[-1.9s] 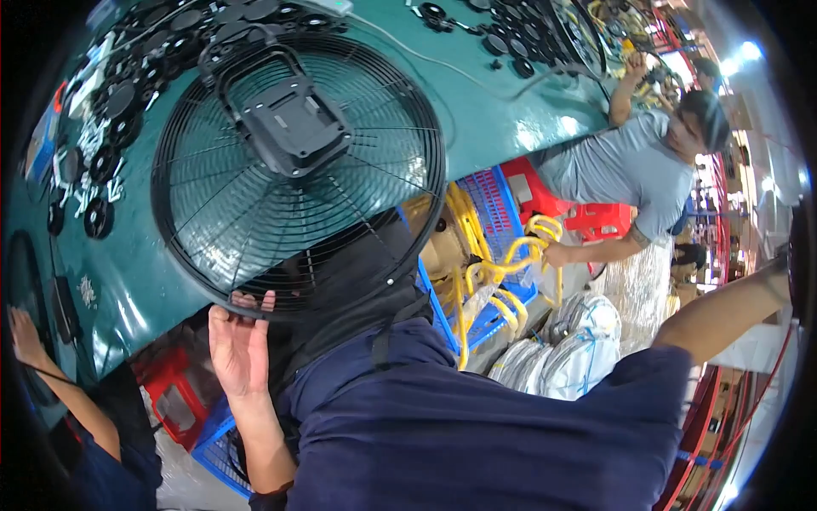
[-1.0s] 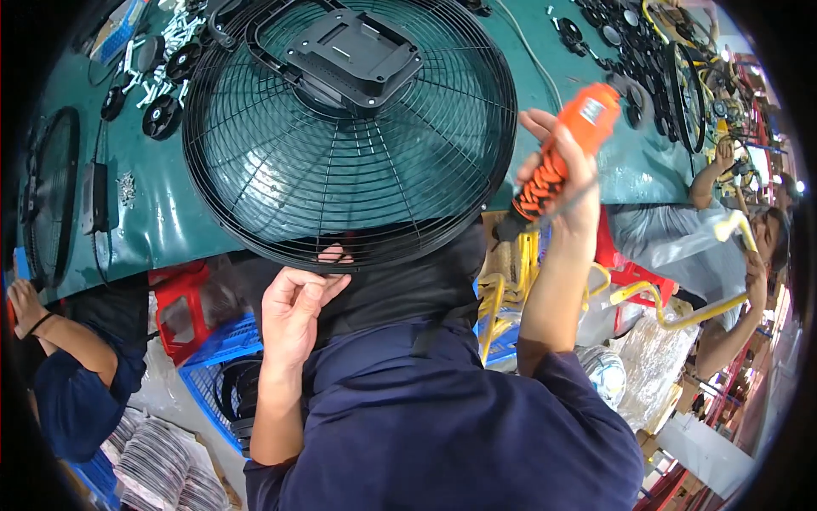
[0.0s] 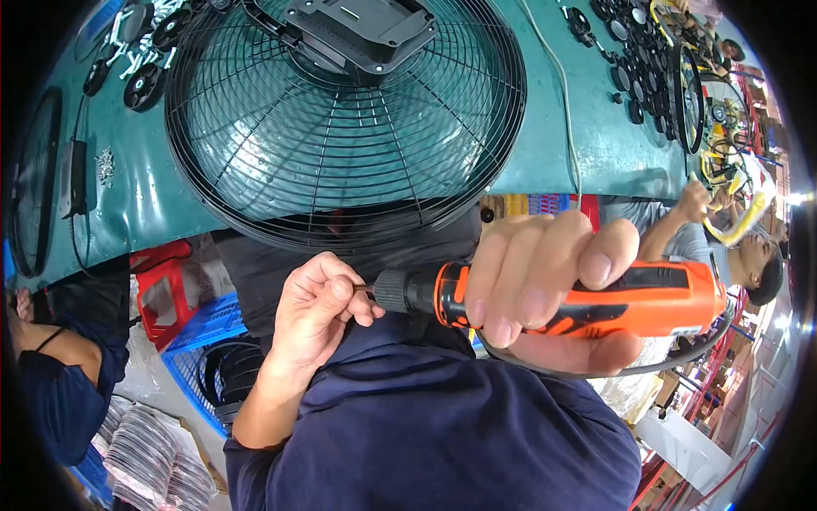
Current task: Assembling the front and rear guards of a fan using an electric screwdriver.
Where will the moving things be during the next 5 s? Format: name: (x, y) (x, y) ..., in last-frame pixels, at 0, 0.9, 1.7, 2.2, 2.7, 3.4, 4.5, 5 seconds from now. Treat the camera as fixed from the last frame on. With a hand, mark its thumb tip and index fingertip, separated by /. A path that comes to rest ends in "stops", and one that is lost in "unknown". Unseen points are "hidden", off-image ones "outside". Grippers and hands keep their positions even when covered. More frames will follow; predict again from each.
orange electric screwdriver: (555, 295) (539, 290) (510, 281) (523, 303) (470, 206) (464, 319) (479, 352) (469, 337)
small silver screw: (355, 286) (370, 247) (384, 245) (384, 243) (378, 245) (364, 251) stops
left hand: (335, 278)/(352, 284) (353, 252)/(374, 277) (365, 250)/(382, 268) (366, 248)/(383, 273) (345, 251)/(350, 225) stops
right hand: (635, 359)/(614, 269) (573, 379)/(550, 249) (520, 411)/(430, 229) (499, 430)/(429, 276) (466, 389)/(324, 187) (450, 390)/(437, 284) (449, 421)/(411, 369) (506, 358)/(444, 366)

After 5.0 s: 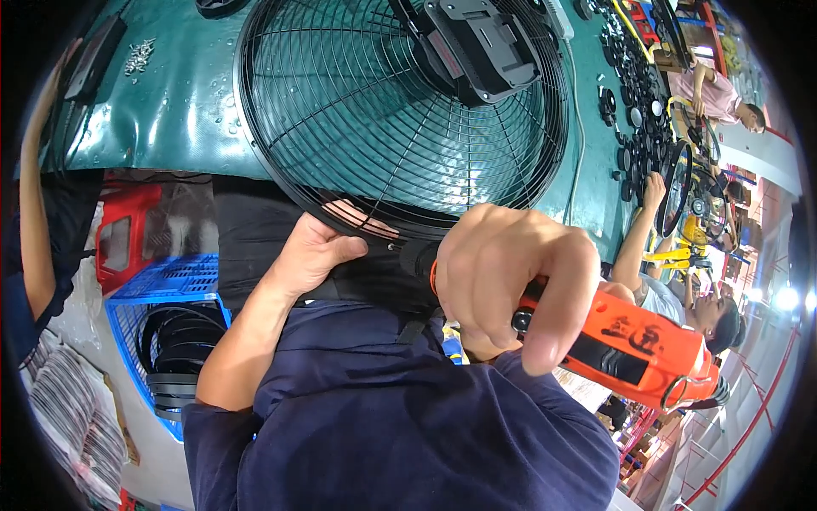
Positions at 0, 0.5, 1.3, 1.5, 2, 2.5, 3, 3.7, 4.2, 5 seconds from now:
black wire fan guard assembly: (403, 92) (399, 94) (405, 91) (398, 93) (391, 97) (394, 96) (404, 94) (412, 132) (436, 95) (436, 95)
orange electric screwdriver: (568, 324) (561, 327) (567, 329) (561, 329) (555, 328) (553, 341) (595, 318) (547, 268) (632, 283) (631, 321)
small silver screw: (391, 247) (391, 247) (395, 246) (393, 246) (397, 245) (397, 245) (394, 246) (430, 292) hidden hidden
left hand: (368, 245)/(378, 224) (366, 245)/(380, 226) (372, 243)/(386, 227) (369, 244)/(385, 227) (373, 243)/(389, 223) (375, 244)/(388, 224) (362, 241)/(375, 216) (302, 273)/(329, 259) (350, 272)/(358, 257) (128, 142)/(132, 132)
right hand: (592, 341)/(544, 347) (588, 410)/(535, 332) (564, 366)/(525, 314) (529, 381)/(517, 305) (467, 380)/(494, 322) (485, 389)/(487, 340) (564, 379)/(547, 345) (539, 257)/(533, 233) (639, 280)/(667, 250) (638, 346)/(664, 306)

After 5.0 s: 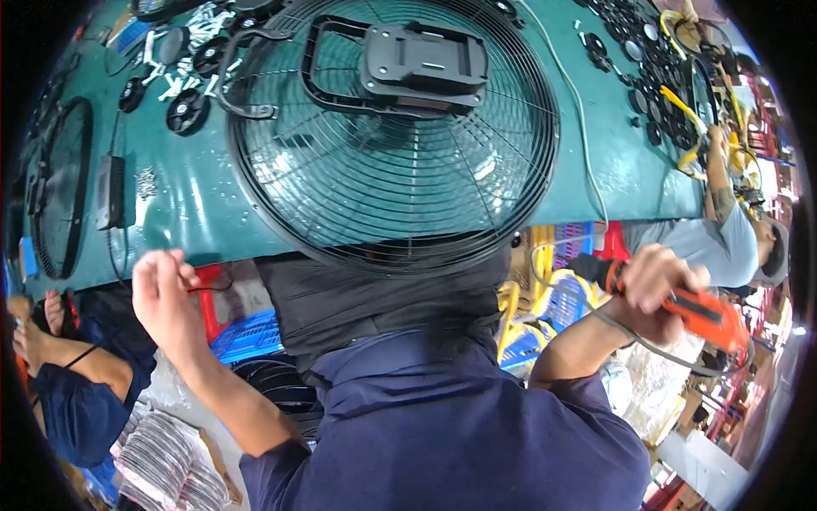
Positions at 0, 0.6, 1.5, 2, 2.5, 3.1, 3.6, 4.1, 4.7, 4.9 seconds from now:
black wire fan guard assembly: (393, 128) (393, 128) (393, 128) (378, 144) (374, 134) (375, 129) (379, 123) (390, 161) (372, 145) (376, 138)
orange electric screwdriver: (664, 296) (550, 348) (529, 374) (499, 385) (470, 343) (485, 356) (541, 350) (597, 275) (606, 199) (654, 247)
small silver screw: hidden (381, 301) (393, 281) (369, 285) (358, 289) (355, 289) (398, 269) (425, 307) hidden hidden
left hand: (163, 260)/(164, 251) (365, 288)/(388, 299) (388, 284)/(401, 298) (368, 274)/(381, 263) (376, 262)/(391, 252) (377, 259)/(393, 252) (369, 265)/(387, 250) (320, 309)/(358, 272) (425, 303)/(431, 281) (351, 332)/(356, 307)
right hand: (677, 324)/(699, 270) (586, 404)/(591, 348) (504, 426)/(529, 390) (453, 416)/(479, 385) (419, 355)/(440, 309) (430, 385)/(433, 359) (512, 417)/(511, 382) (580, 271)/(582, 255) (620, 187)/(606, 157) (679, 247)/(676, 211)

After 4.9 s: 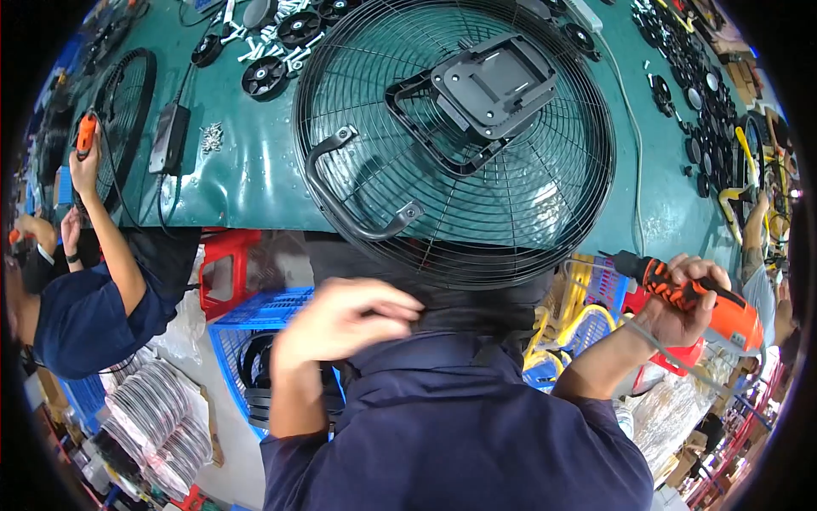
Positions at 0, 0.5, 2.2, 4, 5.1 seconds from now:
orange electric screwdriver: (689, 295) (671, 290) (598, 359) (596, 350) (586, 357)
small silver screw: hidden hidden (426, 311) hidden (451, 285)
left hand: (397, 318)/(405, 295) (212, 147)/(206, 152) (415, 310)/(429, 307) unknown
right hand: (711, 299)/(714, 264) (671, 275)/(686, 256) (621, 423)/(623, 367) (611, 422)/(625, 356) (542, 428)/(567, 358)

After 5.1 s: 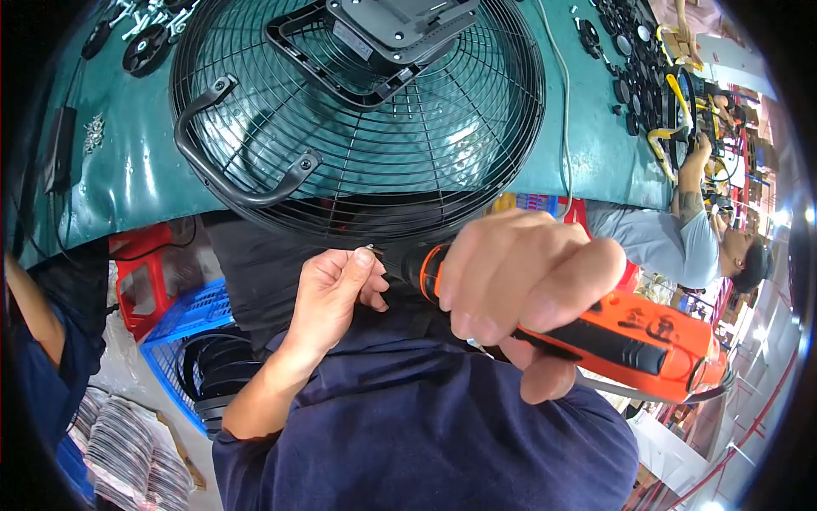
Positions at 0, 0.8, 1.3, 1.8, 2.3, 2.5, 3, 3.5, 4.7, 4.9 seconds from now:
black wire fan guard assembly: (357, 92) (341, 97) (343, 97) (351, 90) (357, 92) (378, 127) (384, 80) stops
orange electric screwdriver: (562, 314) (521, 312) (528, 331) (551, 343) (579, 230) (561, 246) (622, 205) (620, 235) (582, 315) (580, 315)
small silver screw: (370, 247) (327, 256) (325, 262) (362, 251) (380, 246) hidden hidden hidden hidden hidden
left hand: (363, 252)/(380, 271) (356, 243)/(366, 233) (357, 239)/(369, 231) (355, 237)/(369, 232) (293, 239)/(327, 230) (327, 299)/(347, 267) (370, 269)/(368, 258) (101, 138)/(95, 143) (356, 260)/(372, 262) (360, 261)/(374, 261)
right hand: (522, 405)/(543, 321) (452, 349)/(515, 289) (441, 378)/(459, 354) (459, 397)/(462, 358) (574, 243)/(564, 210) (545, 230)/(542, 220) (659, 208)/(636, 156) (629, 229)/(634, 197) (615, 389)/(618, 321) (611, 396)/(618, 325)

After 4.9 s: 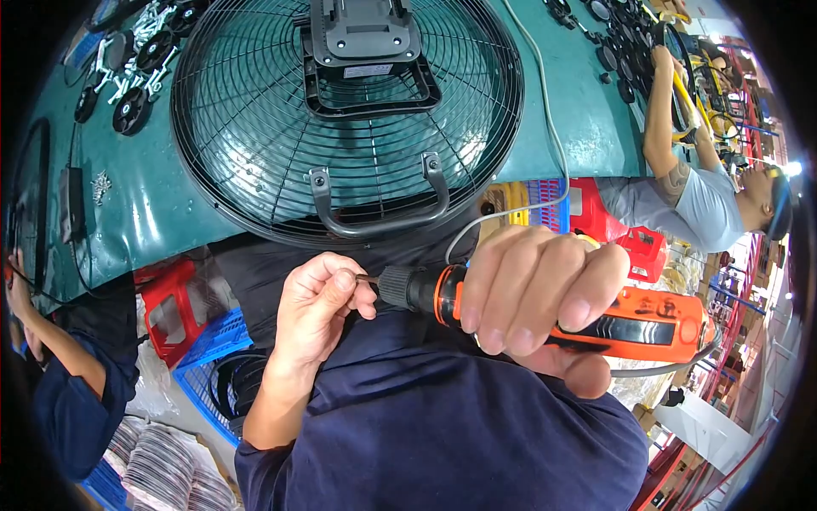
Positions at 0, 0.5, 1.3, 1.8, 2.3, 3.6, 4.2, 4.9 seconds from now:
black wire fan guard assembly: (347, 95) (347, 95) (347, 95) (338, 109) (337, 104) (351, 93) (347, 128) (335, 95)
orange electric screwdriver: (546, 308) (548, 302) (524, 336) (486, 316) (492, 327) (566, 243) (564, 221) (632, 218)
small silver screw: (356, 277) (362, 278) (376, 248) (318, 246) (320, 250) (367, 242) hidden hidden
left hand: (343, 274)/(359, 272) (347, 277)/(361, 271) (370, 252)/(386, 272) (346, 245)/(379, 243) (352, 242)/(382, 244) (340, 253)/(360, 222) (257, 282)/(297, 267) (293, 280)/(297, 258)
right hand: (597, 399)/(588, 317) (598, 393)/(585, 307) (506, 422)/(510, 339) (434, 359)/(458, 296) (416, 383)/(427, 351) (579, 272)/(551, 243) (545, 214)/(545, 195) (653, 231)/(654, 184)

